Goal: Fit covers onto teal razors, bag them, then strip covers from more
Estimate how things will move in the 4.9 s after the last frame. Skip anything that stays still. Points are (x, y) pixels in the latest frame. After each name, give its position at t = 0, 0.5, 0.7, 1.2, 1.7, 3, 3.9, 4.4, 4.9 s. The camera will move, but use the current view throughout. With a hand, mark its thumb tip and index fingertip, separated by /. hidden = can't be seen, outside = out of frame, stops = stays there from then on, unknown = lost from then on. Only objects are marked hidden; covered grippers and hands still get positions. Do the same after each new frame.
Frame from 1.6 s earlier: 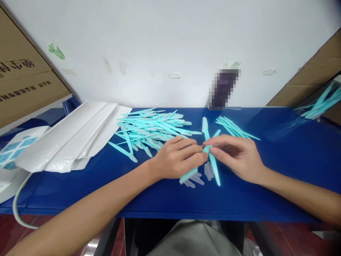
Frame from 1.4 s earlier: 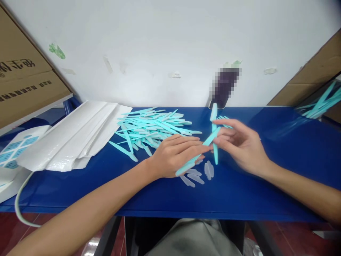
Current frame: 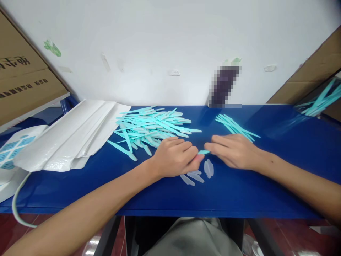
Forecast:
bunch of teal razors: (203, 152) (240, 123) (239, 123) hidden hidden hidden hidden hidden hidden
bunch of teal razors: hidden hidden hidden hidden hidden (199, 124) (177, 136) (164, 135) (161, 118)
left hand: (199, 153)/(187, 158) (205, 174)/(188, 156) (199, 162)/(186, 152) (172, 135)/(161, 146) (173, 132)/(174, 125) (186, 136)/(192, 114) (170, 140)/(164, 145) (160, 137)/(152, 147) (169, 115)/(179, 135)
right hand: (214, 146)/(207, 146) (242, 120)/(244, 127) (239, 121)/(243, 129) (215, 146)/(202, 138) (204, 139)/(194, 131) (211, 120)/(208, 121) (177, 145)/(184, 137) (205, 132)/(212, 134) (190, 146)/(183, 132)

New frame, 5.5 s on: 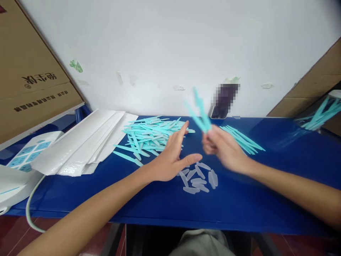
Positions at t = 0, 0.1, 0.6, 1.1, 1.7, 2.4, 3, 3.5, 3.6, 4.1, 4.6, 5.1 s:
bunch of teal razors: (202, 119) (228, 109) (237, 135) (232, 135) hidden hidden hidden hidden hidden hidden hidden hidden
bunch of teal razors: hidden hidden hidden hidden (149, 127) (163, 135) (182, 136) (184, 139) (183, 139) (169, 127) (180, 134) (182, 140)
teal razor: hidden hidden hidden hidden hidden (189, 151) (189, 151) (189, 151) (189, 151) (197, 139) (185, 135) hidden
left hand: (197, 155)/(197, 126) (185, 154)/(189, 137) (172, 145)/(176, 143) (175, 137)/(177, 136) (156, 128)/(154, 127) (156, 121)/(162, 127) (177, 138)/(182, 134) (183, 145)/(178, 137) (179, 143)/(176, 138) (172, 130)/(170, 126) (189, 143)/(190, 144) (193, 145)/(192, 149)
right hand: (210, 128)/(207, 138) (231, 122)/(230, 126) (243, 136)/(245, 137) (235, 137)/(233, 136) (174, 150)/(178, 148) (201, 131)/(204, 131) (188, 147)/(198, 146) (194, 155)/(198, 150) (195, 157)/(197, 152) (212, 135)/(213, 136) (191, 133)/(189, 133) (184, 133)/(190, 140)

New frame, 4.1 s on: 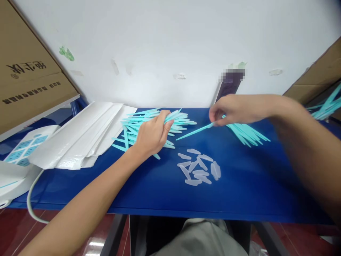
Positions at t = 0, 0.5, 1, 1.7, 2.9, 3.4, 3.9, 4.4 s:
bunch of teal razors: (169, 117) (181, 124) (183, 131) (185, 129) (182, 125) (203, 117) (249, 119) (249, 126)
teal razor: (198, 130) (186, 124) hidden hidden hidden hidden hidden hidden
left hand: (172, 121)/(170, 117) (191, 134)/(191, 135) (195, 135)/(194, 140) (189, 128)/(184, 147) (187, 121)/(197, 131) (192, 134)/(191, 119) (169, 141)/(170, 134) (172, 148)/(170, 143)
right hand: (214, 126)/(216, 126) (193, 122)/(190, 123) (185, 123)/(192, 130) (178, 124)/(189, 129) (187, 147)/(188, 150) (214, 123)/(213, 129) (252, 121)/(258, 129) (249, 125)/(251, 126)

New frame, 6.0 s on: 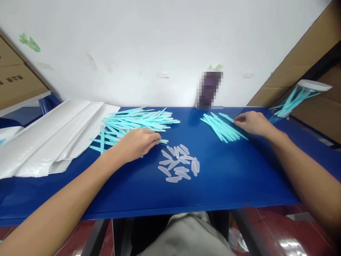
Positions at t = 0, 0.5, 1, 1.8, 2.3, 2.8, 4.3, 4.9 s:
bunch of teal razors: (157, 141) (157, 140) (159, 135) (173, 119) (179, 123) (179, 124) (188, 124) (181, 134)
left hand: (158, 141)/(159, 142) (154, 140)/(162, 139) (157, 136)/(166, 137) (169, 93)/(169, 92) (174, 106)/(173, 105) (170, 105)/(164, 108) (174, 105)/(170, 131) (183, 119)/(167, 139)
right hand: (236, 122)/(234, 123) (233, 123)/(227, 124) (227, 118)/(228, 122) (181, 123)/(178, 134) (188, 128)/(185, 137) (190, 131)/(190, 133) (187, 135)/(197, 138) (184, 142)/(189, 145)

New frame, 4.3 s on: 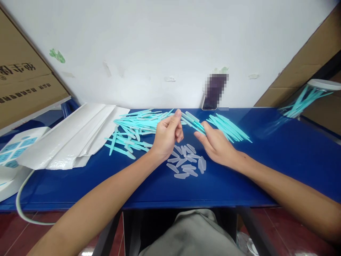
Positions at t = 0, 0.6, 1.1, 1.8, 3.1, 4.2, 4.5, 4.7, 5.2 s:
bunch of teal razors: (195, 124) (188, 133) (192, 130) (229, 116) (223, 123) hidden hidden hidden hidden
bunch of teal razors: hidden hidden hidden hidden hidden (154, 144) (157, 143) (160, 143) (172, 118)
left hand: (183, 107)/(178, 130) (190, 119)/(175, 138) (190, 118)/(178, 139) (196, 153)/(182, 158) (162, 123)/(163, 121) (156, 149)/(156, 144) (158, 144)/(158, 145) (161, 144)/(161, 145) (173, 107)/(173, 108)
right hand: (194, 134)/(203, 137) (191, 141)/(196, 144) (195, 136)/(203, 139) (230, 118)/(238, 126) (224, 120)/(227, 123) (208, 138)/(210, 144) (207, 138)/(213, 141) (216, 134)/(217, 138) (180, 133)/(171, 116)

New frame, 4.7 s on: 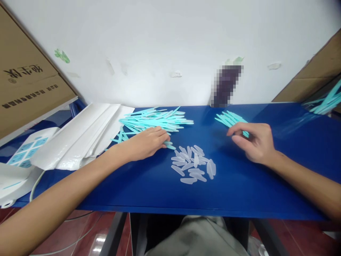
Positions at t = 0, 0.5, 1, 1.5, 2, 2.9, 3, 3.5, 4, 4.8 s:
bunch of teal razors: (165, 144) (177, 118) (192, 126) (194, 131) (193, 133) (192, 137) (192, 138) (193, 139) (235, 104) (239, 121)
left hand: (166, 146)/(166, 146) (179, 107)/(179, 107) (187, 123)/(187, 127) (186, 124)/(182, 134) (199, 135)/(190, 140) (189, 125)/(181, 147) (184, 124)/(179, 145) (192, 129)/(178, 146) (186, 145)/(172, 154) (189, 153)/(169, 155)
right hand: (228, 135)/(229, 139) (186, 136)/(177, 116) (203, 133)/(196, 135) (204, 138)/(193, 131) (200, 139)/(194, 141) (195, 145)/(205, 149) (195, 146)/(203, 150) (196, 145)/(202, 147) (238, 107)/(240, 107) (241, 119)/(238, 120)

